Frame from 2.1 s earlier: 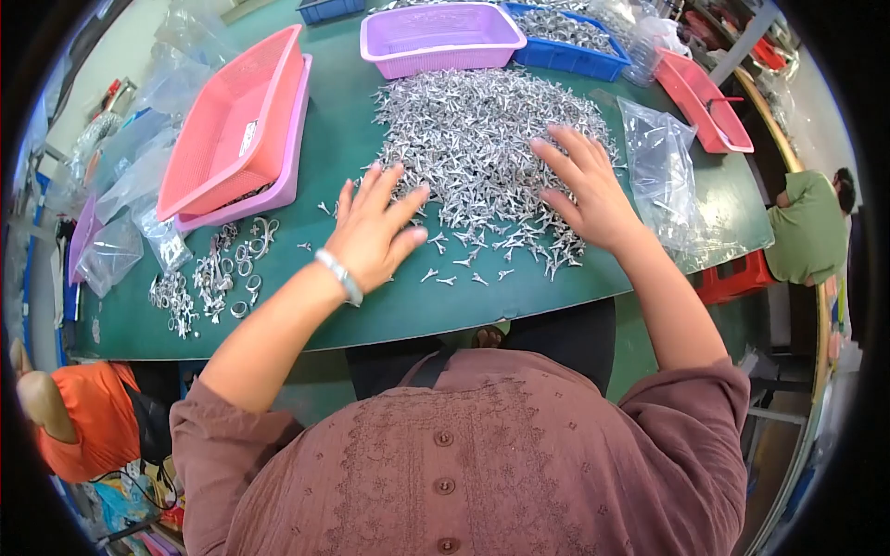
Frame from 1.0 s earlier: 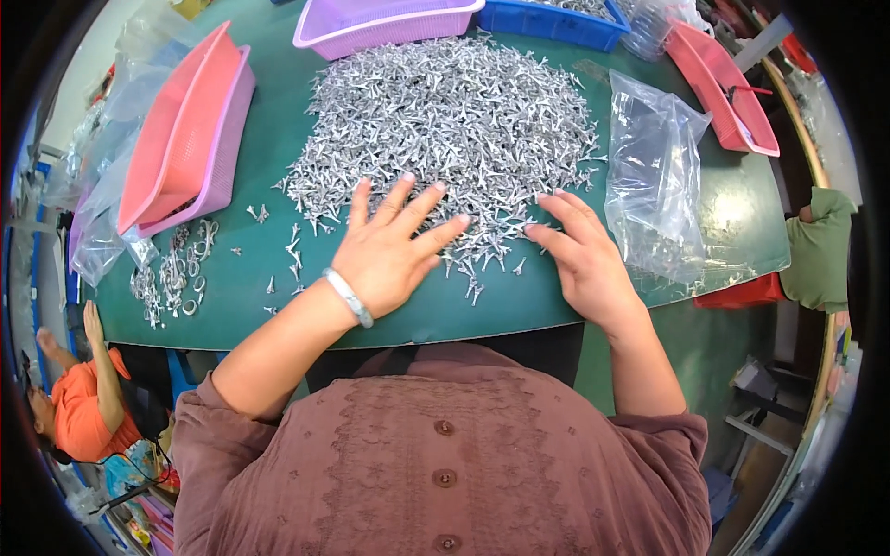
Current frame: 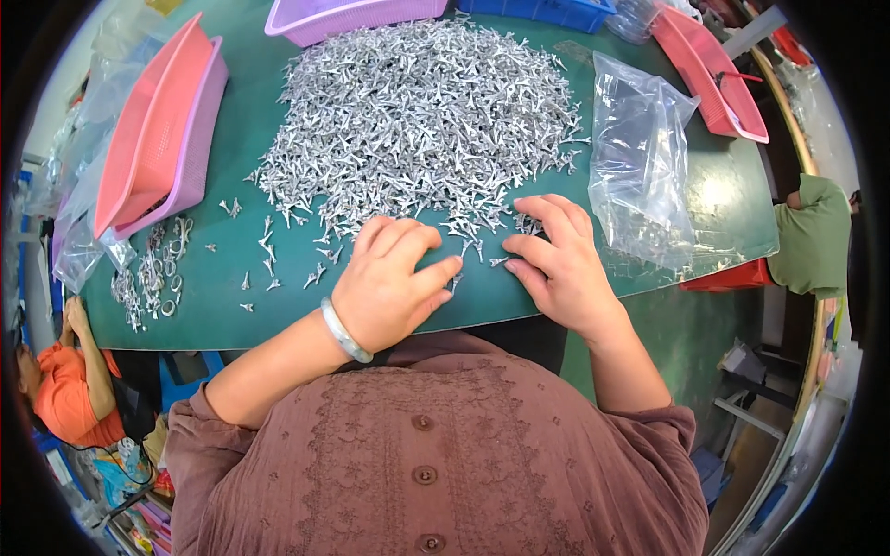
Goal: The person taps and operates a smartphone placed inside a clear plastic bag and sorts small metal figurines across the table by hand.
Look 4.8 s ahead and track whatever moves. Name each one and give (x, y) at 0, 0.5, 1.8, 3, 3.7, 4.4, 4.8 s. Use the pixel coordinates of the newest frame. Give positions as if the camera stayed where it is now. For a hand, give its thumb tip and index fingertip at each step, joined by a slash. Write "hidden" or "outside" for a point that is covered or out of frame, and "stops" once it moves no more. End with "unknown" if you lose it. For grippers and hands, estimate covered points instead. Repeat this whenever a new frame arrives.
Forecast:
clear plastic bag: (641, 163) (641, 163) (669, 140) (665, 144) (672, 149) (666, 148) (661, 143)
left hand: (436, 293)/(453, 267) (452, 273)/(479, 246) (623, 185)/(630, 163) (613, 188)/(634, 154) (615, 186)/(634, 149) (612, 178)/(630, 151) (614, 188)/(633, 152)
right hand: (512, 264)/(510, 241) (522, 263)/(517, 238) (651, 201)/(665, 153) (642, 178)/(632, 147) (660, 162)/(651, 149) (649, 170)/(635, 137) (634, 149)/(624, 121)

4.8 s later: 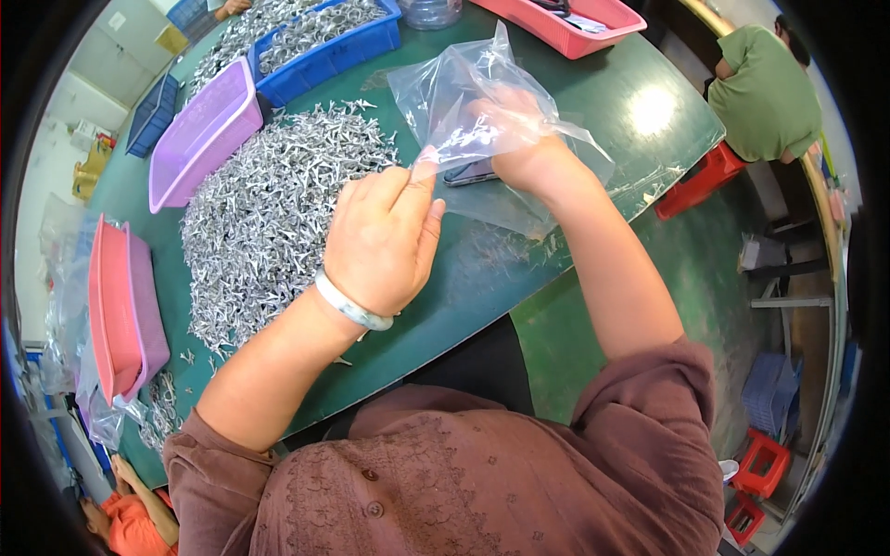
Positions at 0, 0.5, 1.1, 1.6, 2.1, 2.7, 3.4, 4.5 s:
clear plastic bag: (488, 118) (485, 133) (480, 132) (478, 132) (474, 113) stops
left hand: (435, 209)/(432, 162) (470, 260)/(482, 205) (486, 260)/(497, 222) (474, 261)/(486, 203) (401, 173)/(429, 109) (402, 168)/(427, 108) (391, 162)/(418, 100) (405, 161)/(434, 101)
right hand: (487, 135)/(466, 113) (515, 162)/(493, 149) (513, 136)/(475, 110) (529, 159)/(496, 127) (484, 126)/(454, 95) (479, 128)/(442, 105) (462, 105)/(440, 83) (482, 105)/(462, 93)

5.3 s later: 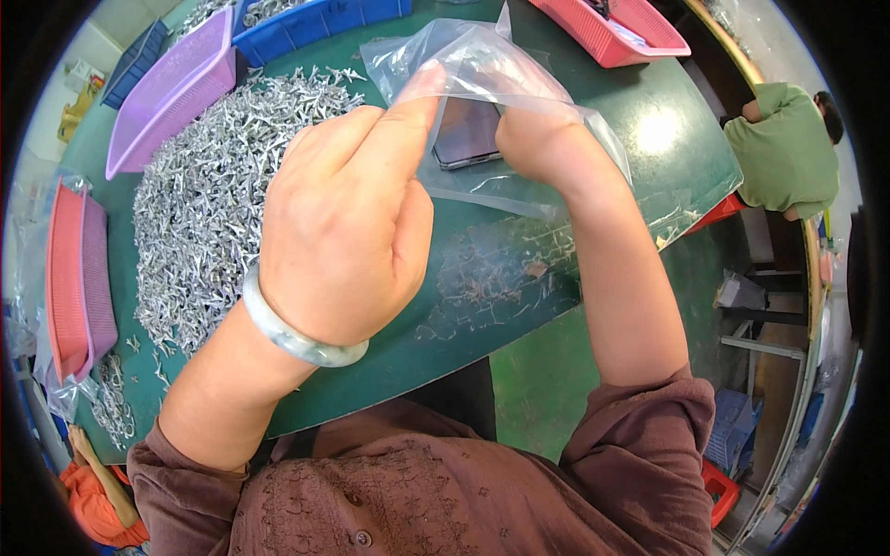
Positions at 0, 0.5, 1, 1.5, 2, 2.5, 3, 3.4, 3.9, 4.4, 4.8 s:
clear plastic bag: (484, 103) (492, 113) (489, 113) (487, 115) (486, 118) (487, 116) (493, 118) (483, 112) (481, 124) stops
left hand: (384, 158)/(441, 74) (368, 176)/(434, 88) (364, 175)/(424, 84) (358, 176)/(422, 82) (356, 179)/(420, 88) (352, 179)/(410, 91) (377, 195)/(449, 95) (495, 273)/(549, 188) (531, 293)/(558, 240) (532, 291)/(551, 247) (506, 280)/(544, 210)
right hand: (496, 98)/(477, 86) (506, 106)/(471, 68) (447, 112)/(434, 93) (452, 119)/(431, 99) (473, 95)/(468, 64) (497, 114)/(466, 76) (502, 106)/(474, 64) (451, 124)/(434, 87) (451, 90)/(411, 66) (438, 94)/(407, 73) (460, 117)/(427, 70)

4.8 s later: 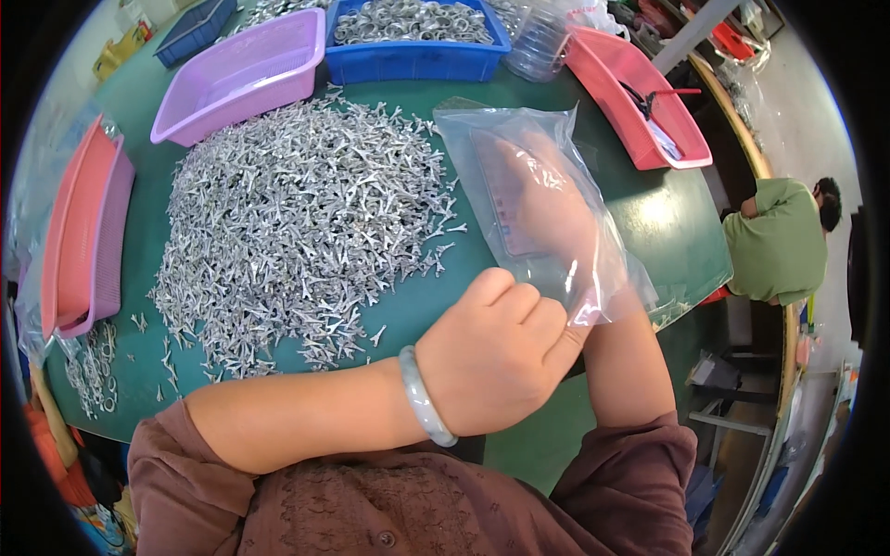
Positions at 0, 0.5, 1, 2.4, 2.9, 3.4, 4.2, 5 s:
clear plastic bag: (537, 206) (546, 213) (542, 212) (527, 241) stops
left hand: (548, 344)/(588, 298) (467, 269)/(547, 208) (474, 264)/(558, 207) (435, 335)/(505, 299) (236, 390)/(241, 359) (179, 418)/(151, 381) (159, 398)/(135, 362) (163, 392)/(140, 361)
right hand: (515, 192)/(497, 143) (550, 228)/(542, 167) (480, 241)/(545, 159) (499, 378)/(553, 316) (396, 445)/(446, 446) (433, 446)/(445, 439) (453, 373)/(420, 358) (464, 374)/(424, 360)

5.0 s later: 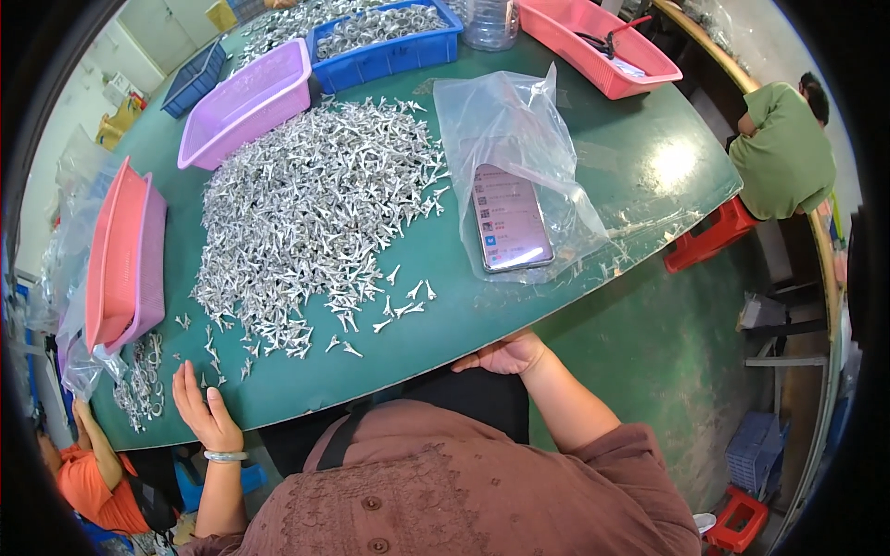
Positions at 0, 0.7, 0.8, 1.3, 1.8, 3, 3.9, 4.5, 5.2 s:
small bunch of silver tower figurines: hidden hidden hidden hidden hidden (368, 343) (392, 333) (396, 303) (423, 289)
right hand: (494, 325)/(454, 320) (492, 317)/(452, 317) (493, 317)/(452, 317) (488, 316)/(456, 314) (499, 344)/(478, 330) (439, 324)/(434, 312) (429, 329)/(422, 309) (435, 326)/(427, 307) (452, 301)/(450, 291)

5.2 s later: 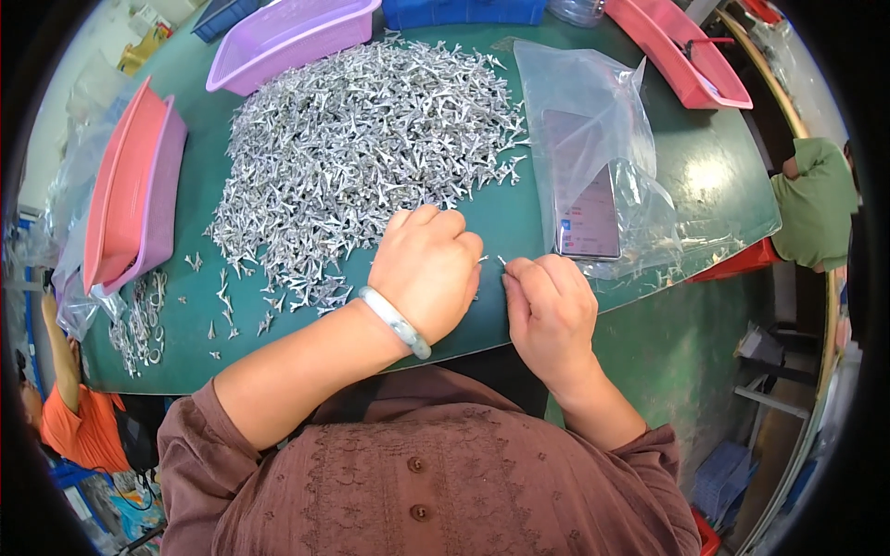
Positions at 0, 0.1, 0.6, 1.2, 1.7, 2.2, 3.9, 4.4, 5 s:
small silver tower figurine: (502, 263) (502, 262) (496, 265) (470, 268) hidden hidden hidden hidden hidden
small bunch of silver tower figurines: (480, 260) (477, 258) (429, 294) hidden hidden hidden hidden hidden hidden
left hand: (470, 266)/(470, 256) (465, 262)/(464, 255) (416, 299)/(418, 284) (435, 303)/(447, 272) (367, 283)/(370, 264) (386, 306)/(390, 267) (373, 315)/(378, 294) (365, 315)/(373, 291) (379, 313)/(387, 281)
right hand: (509, 278)/(511, 268) (511, 277)/(512, 269) (504, 279)/(507, 262) (467, 293)/(476, 251) (465, 292)/(450, 263) (458, 292)/(444, 268) (462, 290)/(451, 263) (430, 294)/(418, 275) (446, 284)/(435, 263)

